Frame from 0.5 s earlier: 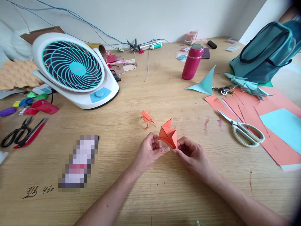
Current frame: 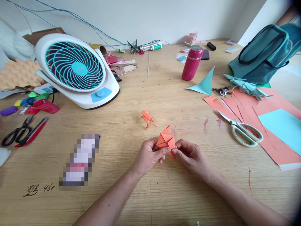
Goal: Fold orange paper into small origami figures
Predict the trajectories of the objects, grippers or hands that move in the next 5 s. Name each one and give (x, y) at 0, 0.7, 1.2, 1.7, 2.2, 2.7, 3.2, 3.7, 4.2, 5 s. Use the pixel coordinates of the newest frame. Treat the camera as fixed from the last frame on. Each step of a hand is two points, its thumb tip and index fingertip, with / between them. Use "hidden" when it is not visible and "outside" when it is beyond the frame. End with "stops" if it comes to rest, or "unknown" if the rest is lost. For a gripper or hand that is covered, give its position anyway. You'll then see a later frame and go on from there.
partly folded orange paper: (166, 141) (174, 153) (174, 146) (169, 145) (174, 151) (174, 149) (174, 156) (173, 159) (170, 146) (171, 151)
left hand: (172, 148)/(168, 148) (175, 158)/(174, 160) (171, 146)/(171, 148) (167, 146)/(169, 151) (162, 150)/(168, 152) (169, 154)/(171, 153) (172, 150)/(168, 144) (175, 156)/(175, 155) (169, 148)/(167, 150) (162, 148)/(171, 136)
right hand: (172, 150)/(174, 155) (178, 151)/(170, 140) (177, 146)/(178, 144) (176, 147)/(174, 147) (177, 151)/(173, 142) (177, 150)/(175, 146) (182, 150)/(175, 147) (180, 153)/(171, 148) (173, 161)/(171, 151) (177, 150)/(172, 147)

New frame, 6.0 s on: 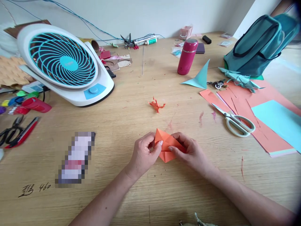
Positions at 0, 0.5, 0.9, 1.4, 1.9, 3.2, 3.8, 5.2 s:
partly folded orange paper: (167, 145) (166, 145) (164, 143) (161, 146) (157, 150) (165, 150) (164, 148) (161, 149)
left hand: (160, 141)/(159, 148) (160, 140)/(159, 147) (156, 137)/(156, 141) (157, 136)/(159, 137) (158, 135)/(161, 140) (166, 149)/(175, 147) (167, 148)/(175, 145) (164, 140)/(164, 140)
right hand: (169, 147)/(169, 146) (170, 148)/(169, 146) (169, 146)/(171, 140) (170, 154)/(161, 143) (174, 166)/(163, 149) (174, 145)/(173, 144) (173, 145)/(173, 142) (168, 146)/(166, 144)

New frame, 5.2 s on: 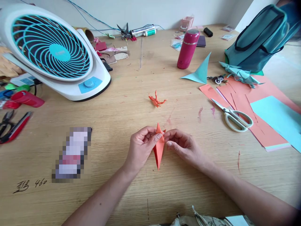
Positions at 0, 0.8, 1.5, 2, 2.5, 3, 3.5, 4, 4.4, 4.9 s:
partly folded orange paper: (159, 144) (164, 146) (163, 143) (164, 143) (165, 144) (162, 146) (163, 148) stops
left hand: (163, 135)/(162, 135) (166, 140)/(169, 137) (163, 137)/(167, 137) (165, 140)/(169, 140) (164, 141)/(167, 142) (161, 143)/(165, 145) (160, 145)/(163, 143) (159, 151)/(165, 149) (160, 184)/(169, 177) (156, 177)/(168, 169)
right hand: (167, 141)/(165, 139) (167, 140)/(169, 141) (169, 141)/(168, 138) (169, 139)/(168, 138) (171, 143)/(168, 145) (167, 146)/(163, 142) (170, 144)/(165, 139) (169, 147)/(165, 151) (171, 151)/(167, 154) (174, 157)/(168, 156)

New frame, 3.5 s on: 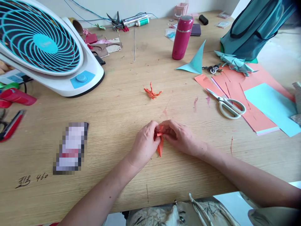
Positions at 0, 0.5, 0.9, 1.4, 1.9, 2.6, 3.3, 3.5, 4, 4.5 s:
partly folded orange paper: (160, 138) (159, 140) (159, 139) (159, 139) (162, 143) (162, 140) (162, 142) (162, 143) (161, 144) (161, 146)
left hand: (156, 136)/(159, 133) (155, 141)/(161, 139) (157, 170)/(165, 164) (154, 165)/(164, 157) (158, 147)/(164, 139) (158, 150)/(166, 141) (155, 148)/(167, 138) (155, 148)/(167, 138) (154, 144)/(162, 139) (158, 146)/(157, 140)
right hand: (166, 134)/(161, 130) (166, 137)/(162, 141) (167, 141)/(164, 143) (170, 145)/(165, 145) (174, 151)/(163, 148) (179, 162)/(165, 158) (174, 154)/(162, 147) (178, 159)/(164, 152) (178, 165)/(166, 161) (177, 169)/(163, 168)

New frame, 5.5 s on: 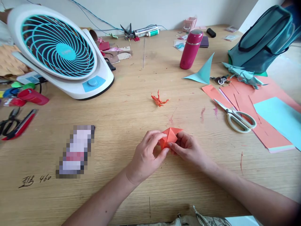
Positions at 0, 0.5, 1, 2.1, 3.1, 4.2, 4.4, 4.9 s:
partly folded orange paper: (169, 137) (170, 139) (171, 142) (158, 151) (165, 147) (171, 150) stops
left hand: (165, 148)/(168, 137) (161, 141)/(165, 136) (165, 147)/(167, 137) (154, 144)/(160, 136) (160, 148)/(161, 139) (163, 150)/(170, 140) stops
right hand: (166, 143)/(173, 144) (169, 140)/(173, 138) (168, 143)/(171, 147) (163, 148)/(159, 141) (169, 142)/(173, 144) (171, 131)/(171, 132) stops

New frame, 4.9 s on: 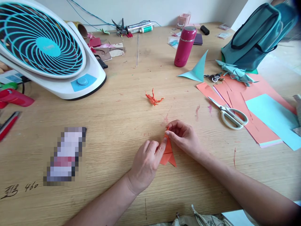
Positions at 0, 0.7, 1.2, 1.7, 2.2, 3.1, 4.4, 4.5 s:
partly folded orange paper: (167, 151) (167, 152) (166, 158) (158, 156) (159, 157) (154, 159) (158, 152) (159, 153)
left hand: (160, 150)/(166, 139) (160, 152)/(164, 147) (162, 167)/(164, 157) (154, 150)/(159, 139) (166, 157)/(173, 143) (156, 151)/(166, 146) (155, 147)/(161, 139) (155, 147)/(161, 138)
right hand: (165, 131)/(168, 131) (166, 132)/(168, 133) (165, 144)/(162, 144) (171, 144)/(172, 144) (175, 158)/(173, 161) (168, 172)/(157, 177) (161, 152)/(153, 139) (161, 152)/(154, 141)

